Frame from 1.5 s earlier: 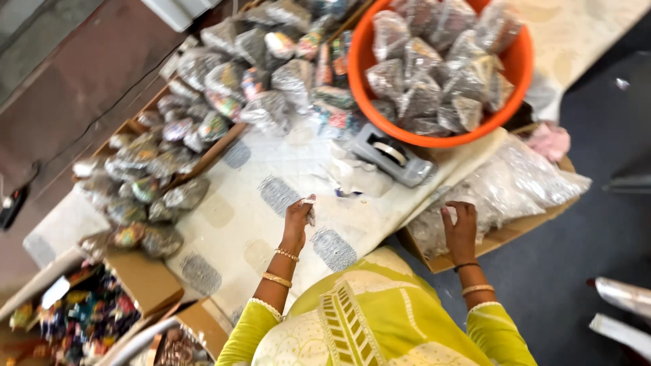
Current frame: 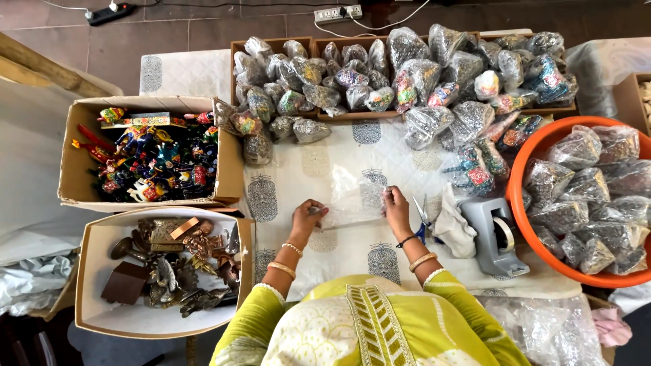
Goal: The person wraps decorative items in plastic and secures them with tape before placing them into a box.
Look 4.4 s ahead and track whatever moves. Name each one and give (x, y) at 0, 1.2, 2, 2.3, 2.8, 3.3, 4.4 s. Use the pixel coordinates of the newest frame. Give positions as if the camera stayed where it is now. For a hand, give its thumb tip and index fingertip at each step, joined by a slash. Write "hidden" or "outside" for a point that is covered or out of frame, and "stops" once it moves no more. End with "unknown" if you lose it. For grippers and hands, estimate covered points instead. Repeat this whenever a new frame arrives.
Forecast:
clear bubble wrap sheet: (354, 201) (359, 204) (361, 172) (365, 205) (378, 212) (378, 211) (379, 205)
left hand: (326, 210)/(323, 208) (339, 201)/(338, 185) (336, 181)/(337, 171) (340, 226)/(333, 220) (370, 232)/(371, 198) (371, 235)/(378, 205) (370, 237)/(379, 207)
right hand: (384, 192)/(382, 192) (378, 208)/(381, 199) (392, 174)/(392, 166) (397, 215)/(387, 201) (406, 206)/(399, 199) (398, 196)/(403, 193) (394, 173)/(399, 176)

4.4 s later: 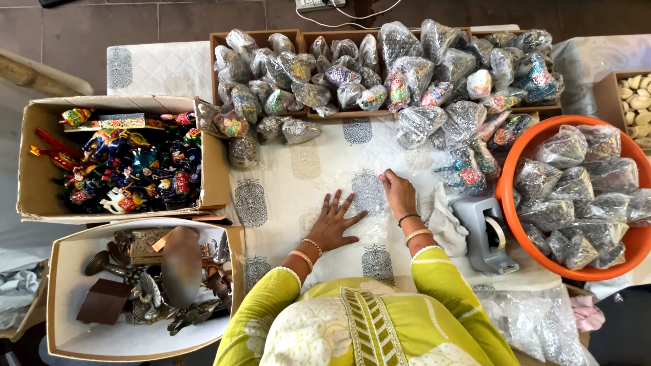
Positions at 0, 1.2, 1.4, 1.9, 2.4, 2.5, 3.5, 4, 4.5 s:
clear bubble wrap sheet: (364, 205) (366, 209) (365, 209) (366, 208) (348, 206) stops
left hand: (359, 241)/(367, 211) (358, 241)/(367, 211) (358, 241)/(367, 211) (358, 241)/(366, 211) (338, 241)/(342, 216) (317, 233)/(316, 209) (329, 225)/(331, 210) (290, 250)/(288, 245) (143, 169)/(123, 155)
right hand: (381, 176)/(386, 178) (402, 198)/(409, 197) (378, 209)/(391, 205) (399, 203)/(401, 198) (343, 212)/(357, 184) (342, 213)/(357, 184) (341, 215)/(352, 186) (341, 217)/(353, 189) (343, 211)/(355, 184)

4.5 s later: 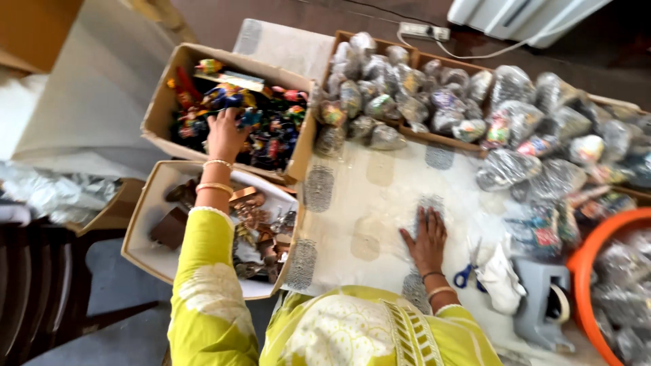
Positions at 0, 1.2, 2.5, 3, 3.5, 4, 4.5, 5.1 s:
blue painted elephant figurine: (247, 118) (415, 219) (399, 223) (398, 225) (407, 232) (399, 223) stops
white wiping cloth: (500, 278) hidden (431, 225) (419, 221) (435, 222) (414, 226) (420, 220) (434, 230)
left hand: (249, 128)/(238, 111) (414, 230)/(413, 213) (400, 236)/(400, 225) (405, 229)/(407, 222) (401, 234)/(408, 222) (399, 234)/(408, 222) (400, 227)/(406, 222) (399, 223)/(404, 219)
right hand: (403, 229)/(424, 208) (404, 231)/(427, 210) (410, 214)/(406, 214) (408, 250)/(414, 230) (441, 234)/(445, 221) (406, 238)/(414, 218) (410, 243)/(422, 224) (427, 243)/(431, 229)

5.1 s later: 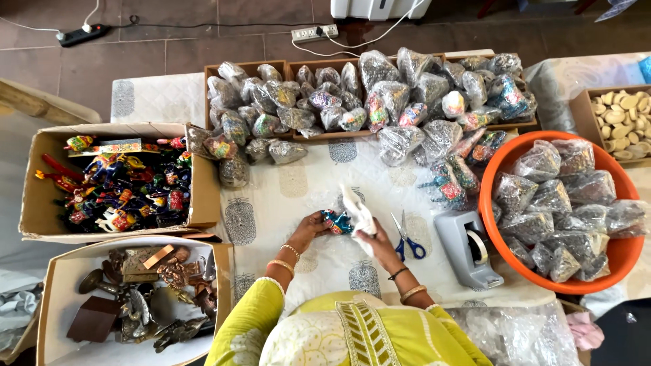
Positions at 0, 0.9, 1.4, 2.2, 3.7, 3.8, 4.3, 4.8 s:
clear bubble wrap sheet: (341, 226) (341, 226) (341, 226) (341, 226) (318, 227) (320, 227) (347, 225) (349, 218)
blue painted elephant figurine: (337, 222) (339, 218) (341, 218) (339, 227) (339, 231) (340, 230) (351, 232) (351, 226)
white wiping cloth: (359, 216) (421, 211) (428, 223) stops
left hand: (330, 221)/(335, 215) (331, 216)/(334, 212) (339, 226)/(329, 208) (333, 248)/(321, 215) (306, 223)/(301, 222) (309, 221)/(304, 219) (346, 227)/(347, 220) (345, 233)/(349, 221)
right hand: (358, 230)/(360, 215) (405, 240)/(422, 215) (336, 227)/(346, 205) (337, 237)/(342, 215) (334, 241)/(343, 223) (334, 242)/(344, 224) (343, 242)/(351, 220) (356, 226)/(359, 215)

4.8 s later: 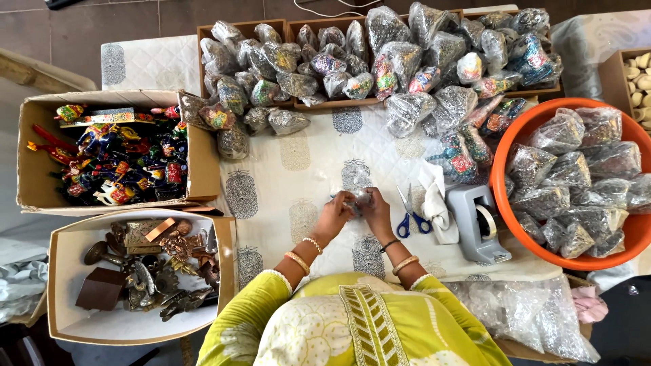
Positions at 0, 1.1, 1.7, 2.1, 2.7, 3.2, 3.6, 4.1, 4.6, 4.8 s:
left hand: (349, 210)/(353, 197) (343, 217)/(347, 208) (342, 188)/(325, 170) (343, 199)/(347, 196) (339, 213)/(336, 195) (341, 215)/(352, 201) (345, 215)/(350, 195) (344, 215)/(352, 194) (345, 214)/(354, 202) (346, 215)/(354, 202)
right hand: (360, 203)/(363, 191) (359, 207)/(357, 195) (348, 211)/(355, 197) (346, 210)/(359, 185) (355, 213)/(355, 200) (350, 213)/(361, 197) (351, 207)/(353, 189) (364, 211)/(357, 201) (360, 206)/(356, 199) (358, 203)/(355, 198)

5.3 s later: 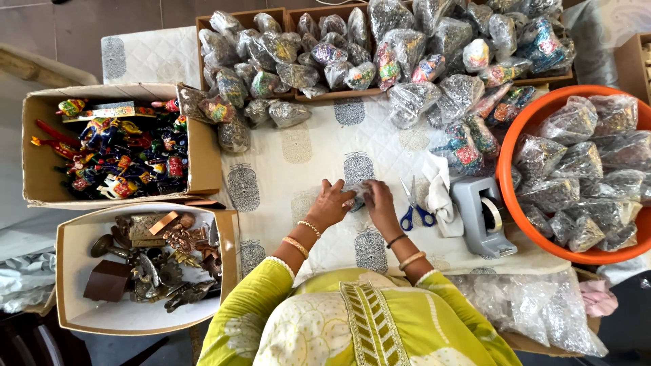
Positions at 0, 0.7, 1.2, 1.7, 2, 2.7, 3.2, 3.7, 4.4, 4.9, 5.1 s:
clear bubble wrap sheet: (356, 197) (358, 197) (357, 201) (363, 200) (366, 201) (363, 196) (362, 197) (364, 195) (372, 194) (366, 194) (364, 195)
right hand: (362, 196)/(360, 189) (349, 221)/(348, 216) (361, 201)/(362, 198) (371, 190)/(372, 184) (370, 229)/(365, 211) (361, 203)/(368, 196) (363, 200)/(364, 192) (365, 193)/(368, 187) (382, 199)/(378, 183) (373, 199)/(369, 190) (366, 195)/(367, 184)

